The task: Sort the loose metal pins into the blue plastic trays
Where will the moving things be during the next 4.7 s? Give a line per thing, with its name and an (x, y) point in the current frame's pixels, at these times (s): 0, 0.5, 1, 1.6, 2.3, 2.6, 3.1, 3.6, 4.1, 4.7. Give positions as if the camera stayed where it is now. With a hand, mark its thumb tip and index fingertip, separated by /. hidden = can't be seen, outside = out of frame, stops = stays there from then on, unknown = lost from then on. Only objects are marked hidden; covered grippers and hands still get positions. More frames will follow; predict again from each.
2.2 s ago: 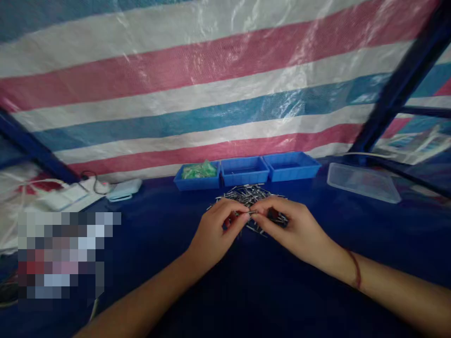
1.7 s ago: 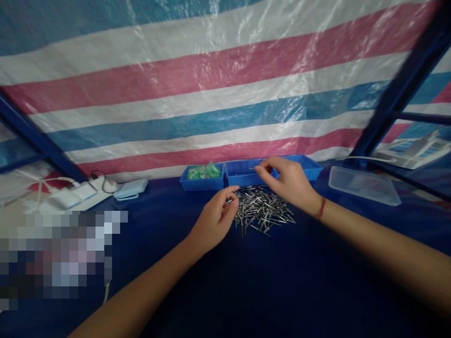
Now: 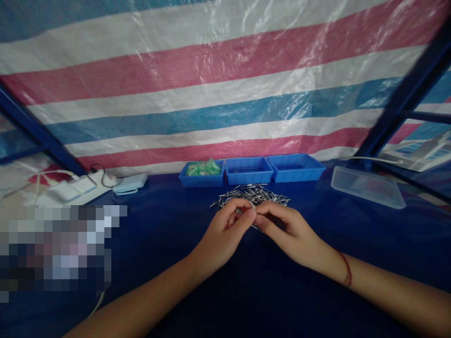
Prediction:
metal pin: (253, 210) (254, 211) (254, 209) (250, 163) hidden hidden hidden hidden hidden hidden
left hand: (255, 211)/(256, 212) (255, 213)/(254, 210) (249, 208)/(252, 206) (223, 192)/(226, 187) (237, 226)/(239, 223) (240, 228)/(241, 223) (239, 228)/(229, 222) (242, 219)/(238, 220) (252, 216)/(250, 215) (250, 213)/(251, 210)
right hand: (255, 217)/(252, 226) (255, 216)/(253, 223) (259, 215)/(258, 211) (251, 164)/(257, 168) (257, 207)/(252, 203) (254, 213)/(249, 209) (254, 214)/(249, 213) (251, 218)/(247, 217) (253, 211)/(254, 225) (255, 210)/(256, 226)

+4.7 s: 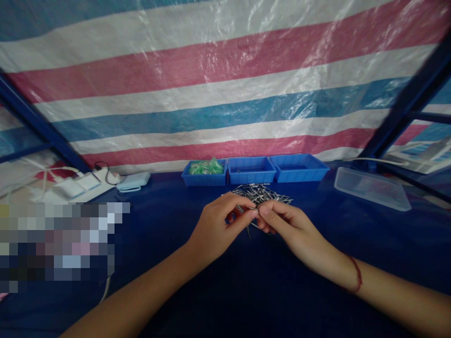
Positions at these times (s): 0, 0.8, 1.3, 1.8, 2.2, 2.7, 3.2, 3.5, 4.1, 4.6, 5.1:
left hand: (253, 212)/(254, 209) (250, 209)/(254, 211) (239, 213)/(238, 217) (243, 229)/(243, 226) (233, 224)/(237, 223) (252, 220)/(252, 219) (257, 216)/(261, 208) (256, 212)/(254, 209) (252, 209)/(255, 205) (255, 217)/(257, 221) (233, 216)/(236, 214)
right hand: (259, 209)/(259, 226) (261, 213)/(256, 211) (253, 169)/(256, 159) (263, 199)/(258, 189) (260, 209)/(254, 198) (256, 211)/(253, 221) (258, 215)/(258, 229) (259, 212)/(258, 229) (258, 210)/(254, 216) (265, 225)/(261, 228) (258, 163)/(260, 158)

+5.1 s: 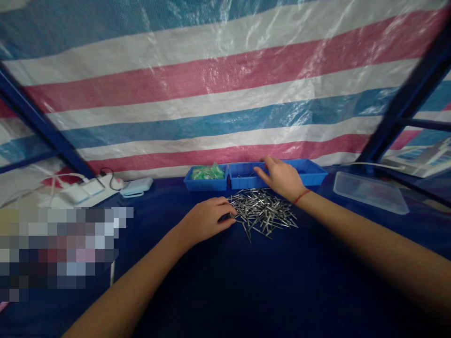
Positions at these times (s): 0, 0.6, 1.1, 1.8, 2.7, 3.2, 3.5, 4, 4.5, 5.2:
metal pin: hidden (249, 218) (258, 218) (259, 217) (260, 187) hidden hidden hidden hidden hidden
left hand: (235, 220)/(237, 218) (245, 218)/(246, 219) (261, 224)/(259, 217) (257, 218)/(259, 218) (246, 215)/(249, 210) (236, 214)/(241, 215) (236, 216)/(238, 212) (241, 218)/(245, 216) (256, 222)/(259, 221) (259, 218)/(258, 216)
right hand: (258, 168)/(260, 164) (254, 225)/(252, 226) (260, 225)/(258, 233) (262, 221)/(261, 227) (266, 190)/(267, 195) (261, 182)/(261, 180) (261, 214)/(259, 220) (261, 220)/(259, 226) (261, 223)/(260, 231) (262, 218)/(262, 230)

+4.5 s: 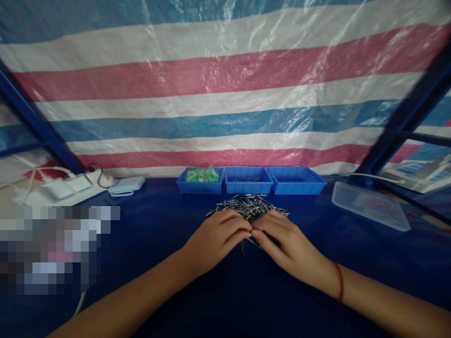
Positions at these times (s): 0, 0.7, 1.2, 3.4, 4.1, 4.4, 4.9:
white charging cable: (81, 301) (81, 301) (81, 301) (57, 243) outside stops
left hand: (249, 233)/(253, 231) (253, 229)/(252, 226) (250, 228)/(253, 226) (163, 244)/(129, 215) (221, 199)/(227, 188) (235, 211)/(238, 203) (238, 214)/(240, 211)
right hand: (255, 234)/(253, 243) (256, 229)/(255, 242) (258, 235)/(252, 232) (237, 220)/(231, 220) (227, 206)/(229, 209) (234, 212)/(229, 214) (241, 215)/(238, 220)

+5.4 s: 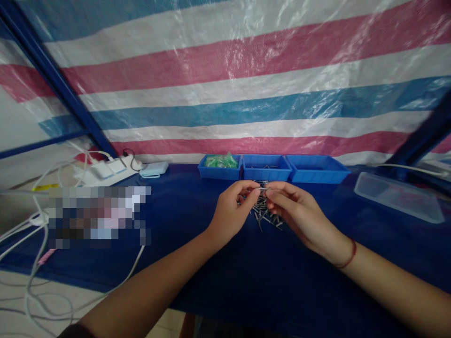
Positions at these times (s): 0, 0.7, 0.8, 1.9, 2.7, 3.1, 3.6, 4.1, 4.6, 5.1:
metal pin: (263, 189) (276, 154) hidden hidden hidden hidden hidden hidden hidden hidden
left hand: (258, 192)/(261, 188) (239, 183)/(239, 173) (237, 186)/(241, 180) (273, 201)/(278, 198) (269, 204)/(272, 198) (266, 203)/(269, 196) (265, 201)/(270, 195) (235, 191)/(246, 191) (243, 206)/(239, 203) (246, 197)/(244, 200)
right hand: (266, 191)/(265, 188) (276, 153)/(279, 154) (276, 156)/(279, 155) (270, 213)/(267, 217) (272, 207)/(268, 214) (271, 204)/(267, 209) (277, 202)/(278, 204) (273, 170)/(274, 161) (278, 196)/(273, 191) (272, 203)/(268, 205)

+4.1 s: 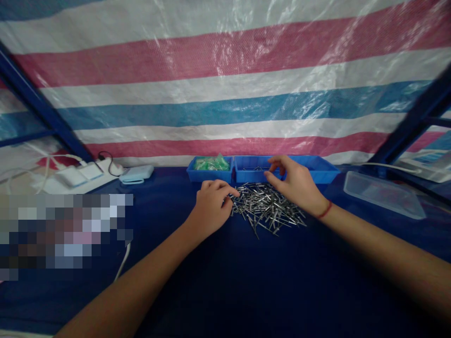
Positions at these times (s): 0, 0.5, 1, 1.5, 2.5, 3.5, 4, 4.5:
left hand: (227, 197)/(239, 196) (236, 213)/(232, 209) (240, 203)/(237, 206) (262, 210)/(262, 201) (257, 204)/(260, 202) (233, 212)/(232, 212) (249, 194)/(250, 198) (264, 211)/(263, 210)
right hand: (267, 173)/(267, 163) (273, 201)/(267, 195) (267, 209)/(264, 211) (268, 205)/(265, 219) (266, 209)/(264, 207) (271, 204)/(266, 198) (265, 215)/(260, 214) (268, 208)/(265, 210)

